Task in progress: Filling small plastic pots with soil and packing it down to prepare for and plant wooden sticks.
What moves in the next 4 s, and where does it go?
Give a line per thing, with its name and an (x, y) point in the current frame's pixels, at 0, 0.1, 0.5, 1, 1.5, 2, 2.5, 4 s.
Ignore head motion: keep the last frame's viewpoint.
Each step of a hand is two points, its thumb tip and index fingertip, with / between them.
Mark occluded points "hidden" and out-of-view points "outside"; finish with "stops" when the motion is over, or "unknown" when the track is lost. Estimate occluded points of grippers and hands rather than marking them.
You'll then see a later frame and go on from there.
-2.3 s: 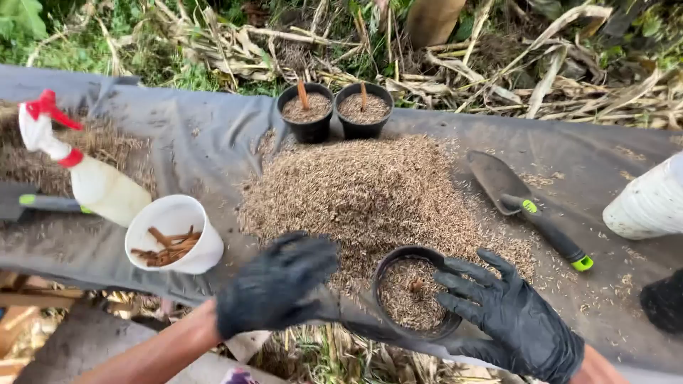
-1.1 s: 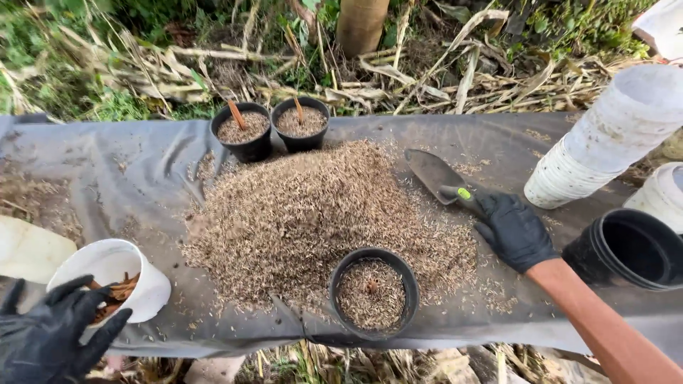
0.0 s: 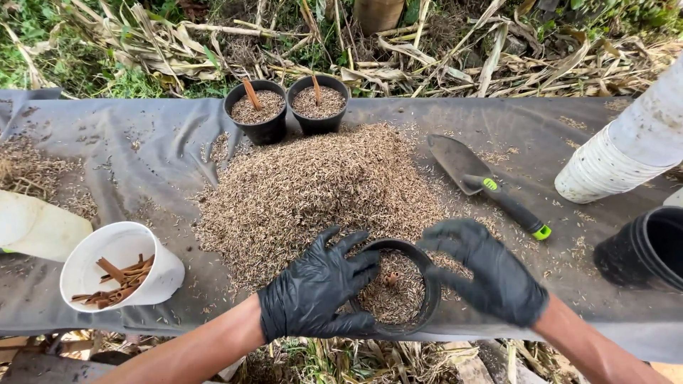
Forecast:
left hand: (372, 325)/(379, 269) (374, 334)/(382, 274) (380, 325)/(367, 286) (373, 331)/(378, 290) (369, 330)/(362, 268) (372, 328)/(371, 267) (372, 332)/(388, 269) (380, 338)/(378, 313)
right hand: (427, 274)/(419, 242) (433, 240)/(429, 203) (433, 247)/(428, 229) (436, 242)/(416, 222) (390, 263)/(369, 247) (413, 268)/(396, 262) (422, 305)/(405, 302) (425, 306)/(399, 292)

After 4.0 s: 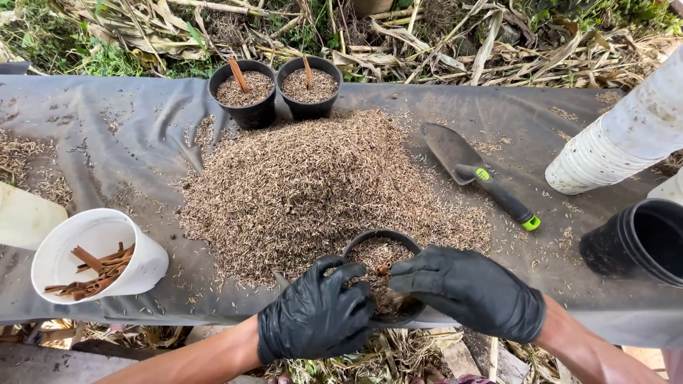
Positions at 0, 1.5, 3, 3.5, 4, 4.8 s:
left hand: (372, 328)/(370, 303) (371, 327)/(385, 300) (358, 322)/(354, 244) (364, 321)/(374, 264) (363, 341)/(360, 304) (355, 321)/(355, 284)
right hand: (419, 297)/(393, 283) (434, 292)/(401, 292) (397, 254)/(376, 237) (443, 247)/(431, 207) (440, 249)/(430, 241) (380, 256)/(358, 257)

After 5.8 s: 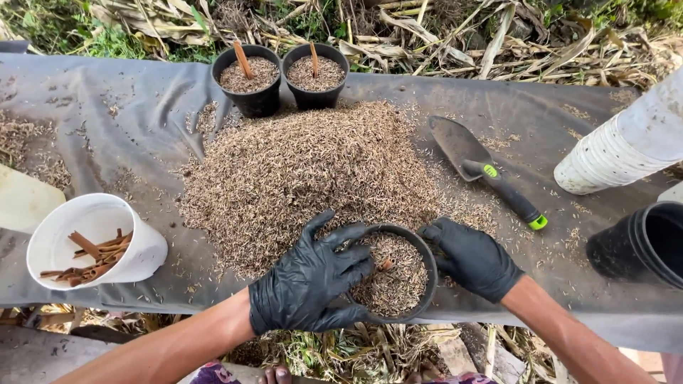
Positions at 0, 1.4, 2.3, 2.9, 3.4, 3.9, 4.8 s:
left hand: (364, 320)/(387, 265) (371, 328)/(372, 283) (378, 338)/(375, 307) (368, 321)/(371, 268) (368, 321)/(394, 253) (360, 318)/(356, 271) (366, 306)/(381, 247)
right hand: (428, 252)/(418, 241) (428, 291)/(395, 285) (400, 334)/(392, 293) (407, 317)/(398, 259) (405, 312)/(386, 253) (418, 307)/(403, 258) (410, 296)/(385, 234)

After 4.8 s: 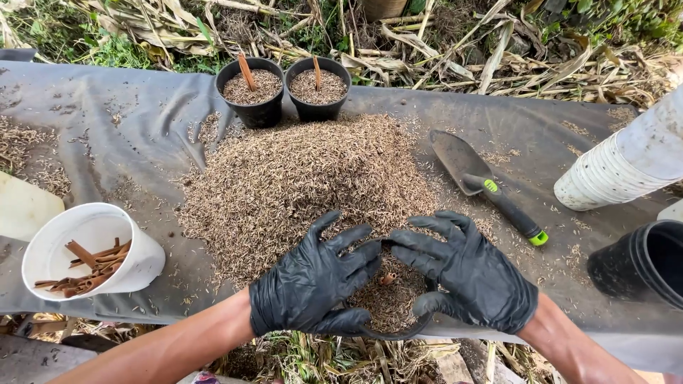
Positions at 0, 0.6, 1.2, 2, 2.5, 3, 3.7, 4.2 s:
left hand: (368, 323)/(383, 262) (366, 301)/(371, 266) (363, 313)/(373, 259) (364, 330)/(382, 274) (352, 326)/(366, 273) (363, 332)/(372, 275) (358, 338)/(383, 269) (366, 355)/(353, 315)
right hand: (412, 313)/(387, 249) (409, 269)/(395, 226) (436, 234)/(428, 197) (435, 269)/(418, 250) (417, 327)/(413, 292) (407, 328)/(393, 279) (409, 332)/(390, 264) (408, 383)/(392, 307)

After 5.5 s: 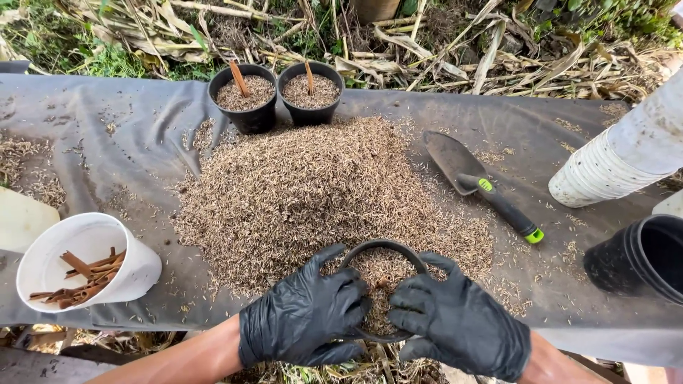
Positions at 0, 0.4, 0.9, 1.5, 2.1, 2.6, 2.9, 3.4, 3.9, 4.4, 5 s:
left hand: (369, 348)/(365, 312) (362, 354)/(368, 313) (360, 333)/(369, 311) (363, 330)/(364, 291) (360, 310)/(371, 277) (364, 325)/(363, 293) (379, 357)/(389, 321) (380, 353)/(380, 326) (375, 324)/(378, 321) (380, 333)/(387, 326) (366, 327)/(362, 279)
right hand: (394, 359)/(391, 323) (445, 267)/(442, 245) (436, 259)/(430, 253) (412, 258)/(404, 254) (416, 269)/(411, 277) (429, 283)/(415, 272) (397, 342)/(384, 298) (401, 353)/(393, 318) (466, 274)/(460, 213) (450, 237)/(439, 229) (402, 253)/(373, 251)

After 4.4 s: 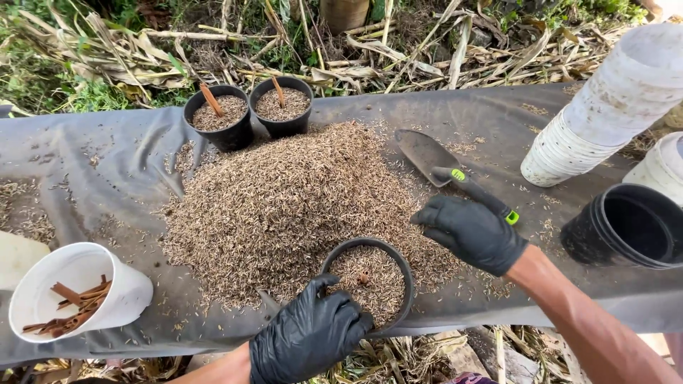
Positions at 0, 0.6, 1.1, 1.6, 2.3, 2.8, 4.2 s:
left hand: (359, 329)/(366, 322) (342, 324)/(335, 279) (346, 324)/(337, 268) (353, 330)/(352, 279) (351, 342)/(342, 314) (343, 325)/(353, 306) (361, 334)/(368, 269)
right hand: (421, 230)/(410, 224) (371, 250)/(341, 250) (357, 255)/(312, 271) (392, 264)/(363, 268) (377, 336)/(372, 310) (538, 226)/(529, 227) (387, 349)/(360, 266)

